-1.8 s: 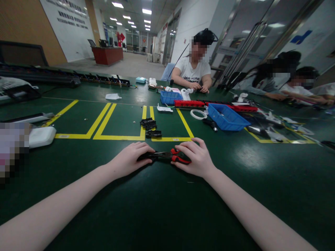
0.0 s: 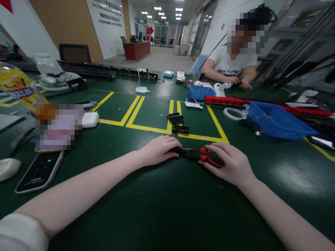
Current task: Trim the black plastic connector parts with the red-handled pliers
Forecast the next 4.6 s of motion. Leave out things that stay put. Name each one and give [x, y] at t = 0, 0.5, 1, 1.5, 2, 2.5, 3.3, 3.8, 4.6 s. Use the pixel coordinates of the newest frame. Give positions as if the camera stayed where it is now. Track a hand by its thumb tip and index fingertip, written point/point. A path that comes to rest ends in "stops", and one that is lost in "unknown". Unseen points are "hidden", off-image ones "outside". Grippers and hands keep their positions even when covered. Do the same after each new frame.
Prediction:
black plastic connector part: [175, 151] [175, 152] [174, 152] [177, 157] [180, 161] [179, 158] [178, 157] [177, 156] [175, 154]
left hand: [178, 154]/[182, 150] [178, 156]/[184, 144] [181, 157]/[181, 141] [179, 160]/[185, 140] [182, 175]/[181, 148] [182, 169]/[182, 148] [182, 168]/[182, 146] [181, 166]/[185, 143] [181, 165]/[186, 142]

